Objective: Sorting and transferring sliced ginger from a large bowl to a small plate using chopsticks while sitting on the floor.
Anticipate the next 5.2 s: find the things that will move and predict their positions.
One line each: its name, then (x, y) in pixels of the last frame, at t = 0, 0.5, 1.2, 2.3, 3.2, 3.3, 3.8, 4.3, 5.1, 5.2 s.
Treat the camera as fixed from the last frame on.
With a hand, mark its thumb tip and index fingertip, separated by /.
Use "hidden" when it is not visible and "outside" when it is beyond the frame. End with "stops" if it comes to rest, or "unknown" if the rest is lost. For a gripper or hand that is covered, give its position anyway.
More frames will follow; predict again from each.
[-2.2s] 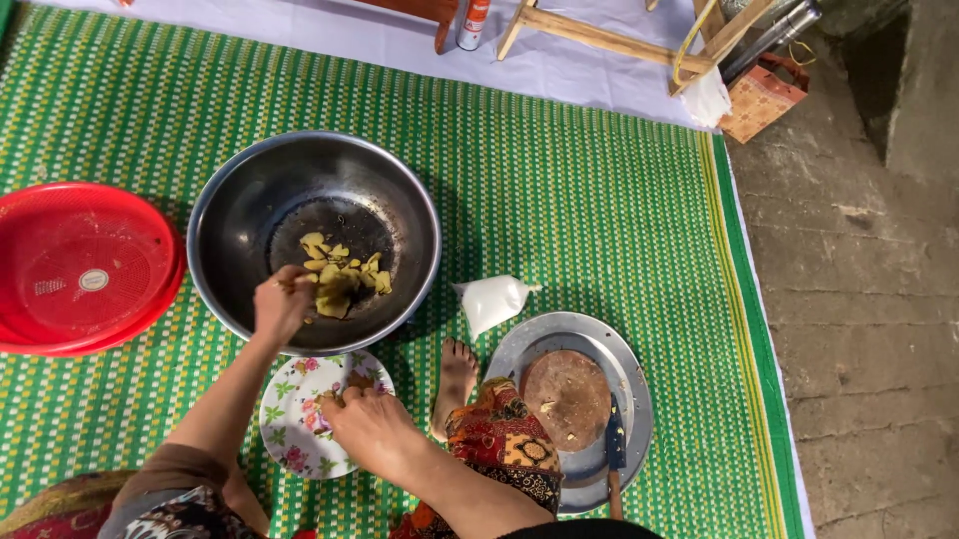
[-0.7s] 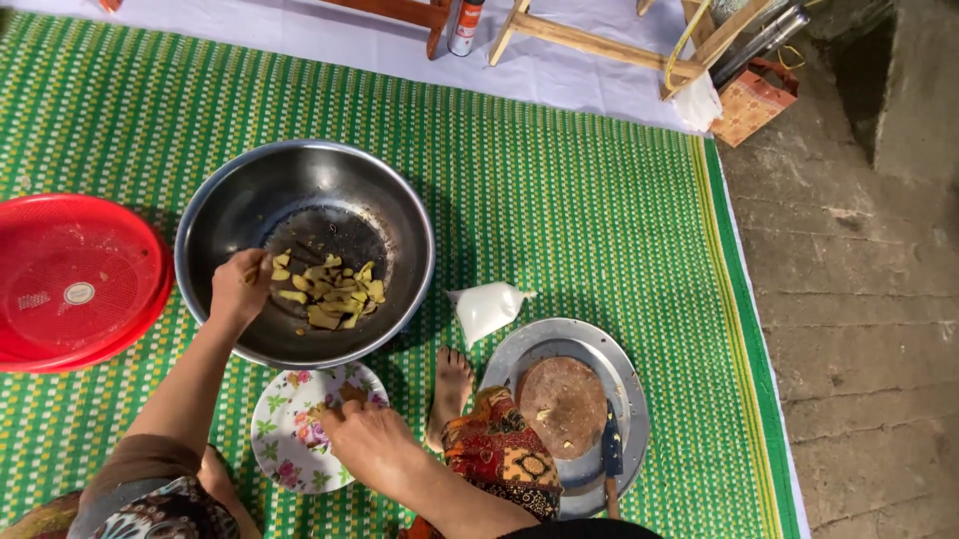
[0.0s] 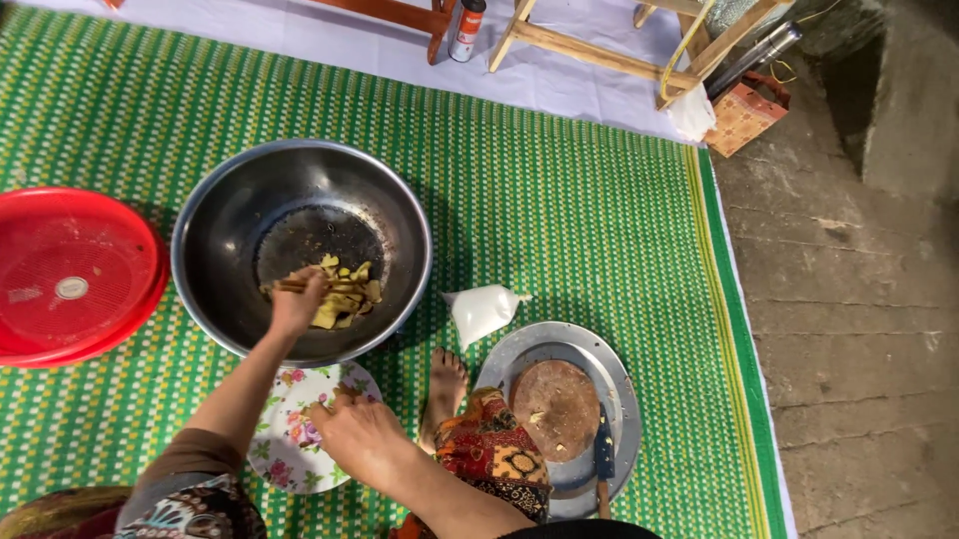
pair of wooden chopsticks: (312, 286) (295, 293) (310, 280) (308, 277) (299, 288) (308, 277) (303, 274) (280, 290) (285, 289) (286, 283)
left hand: (317, 277)/(326, 280) (291, 283)/(296, 281) (319, 274)/(327, 273) (310, 269)/(314, 268) (303, 278)/(307, 280) (309, 270)/(317, 270) (299, 264)/(309, 264) (287, 285)/(292, 284) (285, 283)/(284, 285) (294, 281)/(292, 285)

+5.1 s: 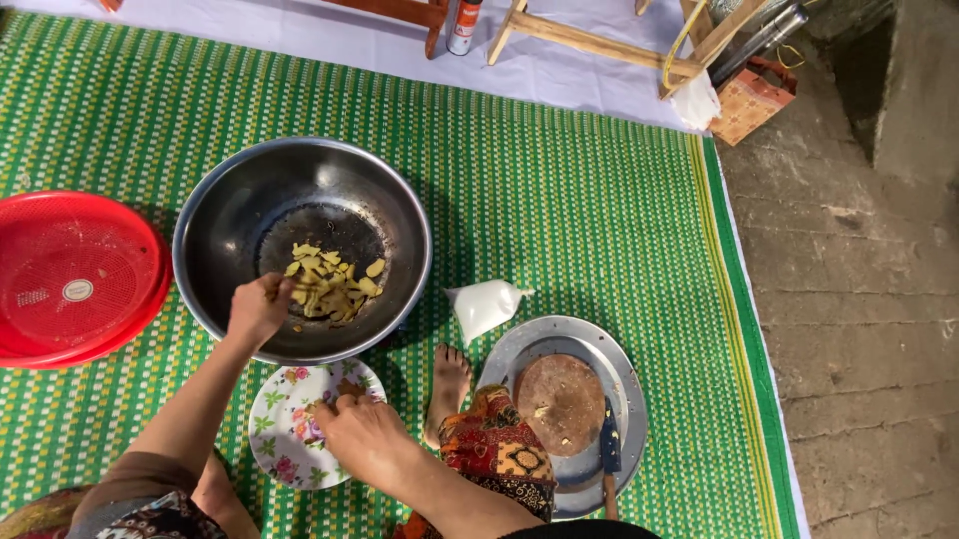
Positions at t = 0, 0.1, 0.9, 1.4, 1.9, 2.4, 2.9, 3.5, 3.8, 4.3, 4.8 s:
pair of wooden chopsticks: (285, 289) (286, 282) (308, 277) (341, 268) (292, 294) (298, 320) (314, 327) (320, 312) (360, 310) (375, 320) (346, 307)
left hand: (285, 283)/(284, 285) (294, 281)/(292, 284) (319, 266)/(320, 263) (346, 259)/(351, 261) (295, 285)/(296, 281) (301, 318)/(301, 314) (338, 345)/(333, 341) (274, 380)/(265, 340) (262, 367)/(249, 331) (252, 364)/(239, 324) (252, 362)/(241, 323)
right hand: (346, 430)/(336, 415) (347, 428)/(335, 409) (349, 430)/(341, 415) (351, 429)/(341, 417) (347, 427)/(338, 412) (342, 425)/(336, 414) (317, 349)/(317, 341) (316, 320)/(325, 306) (368, 309)/(368, 299) (396, 314)/(394, 303) (363, 310)/(363, 299)

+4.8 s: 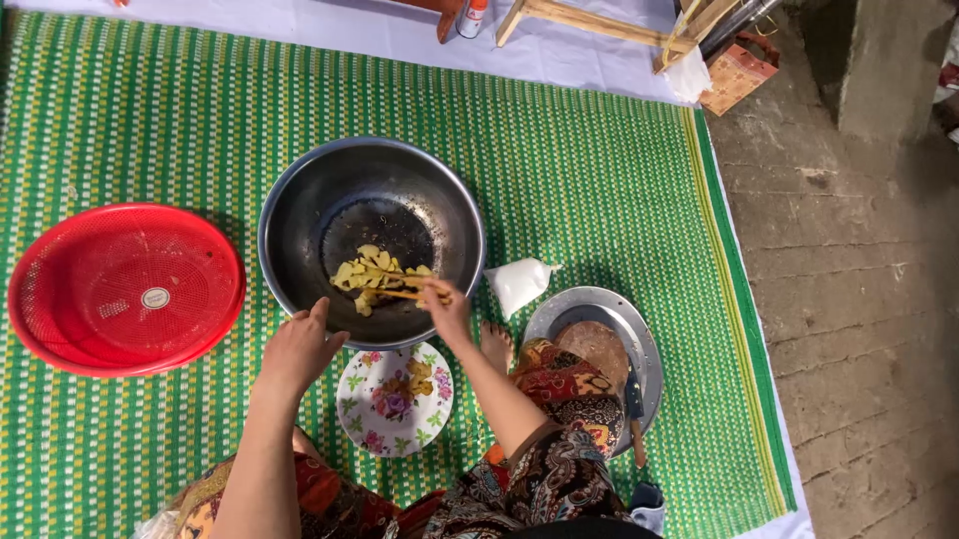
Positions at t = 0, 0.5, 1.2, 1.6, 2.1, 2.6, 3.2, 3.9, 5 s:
pair of wooden chopsticks: (408, 286) (435, 283) (423, 280) (417, 277) (416, 301) (466, 275) (450, 278) (433, 300) (437, 280)
right hand: (423, 288)/(421, 278) (450, 282)/(453, 276) (435, 274)/(435, 270) (427, 275)/(426, 271) (427, 300)/(424, 292) (477, 282)/(474, 273) (464, 280)/(462, 269) (450, 301)/(445, 292) (448, 285)/(445, 276)

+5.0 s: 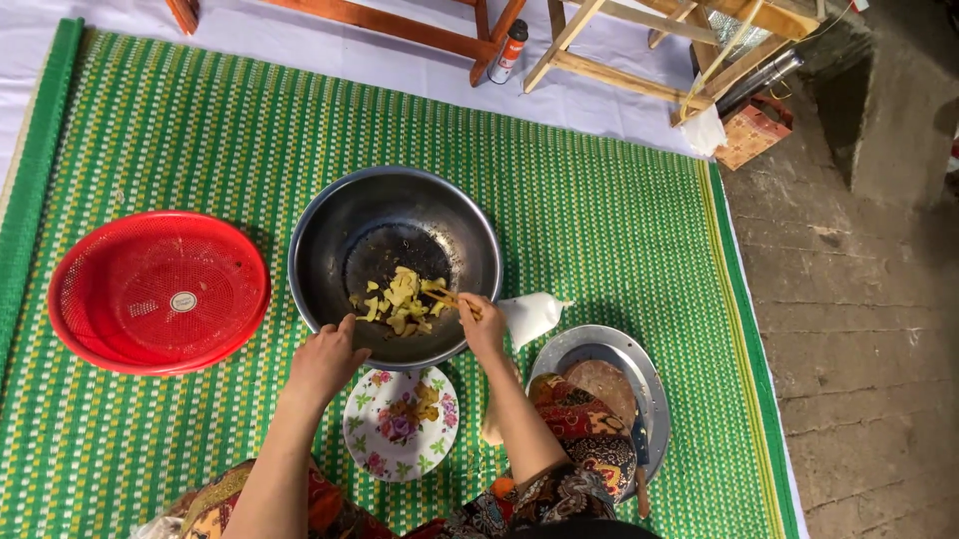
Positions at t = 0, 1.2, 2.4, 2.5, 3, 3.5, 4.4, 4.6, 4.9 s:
pair of wooden chopsticks: (451, 301) (412, 329) (442, 322) (433, 321) (447, 320) (426, 316) (426, 312) (427, 321) (465, 302)
right hand: (462, 306)/(459, 297) (414, 332)/(408, 325) (440, 329)/(439, 319) (445, 330)/(443, 319) (462, 322)/(460, 313) (437, 317)/(433, 307) (439, 318)/(435, 307) (438, 324)/(432, 314) (481, 309)/(480, 297)

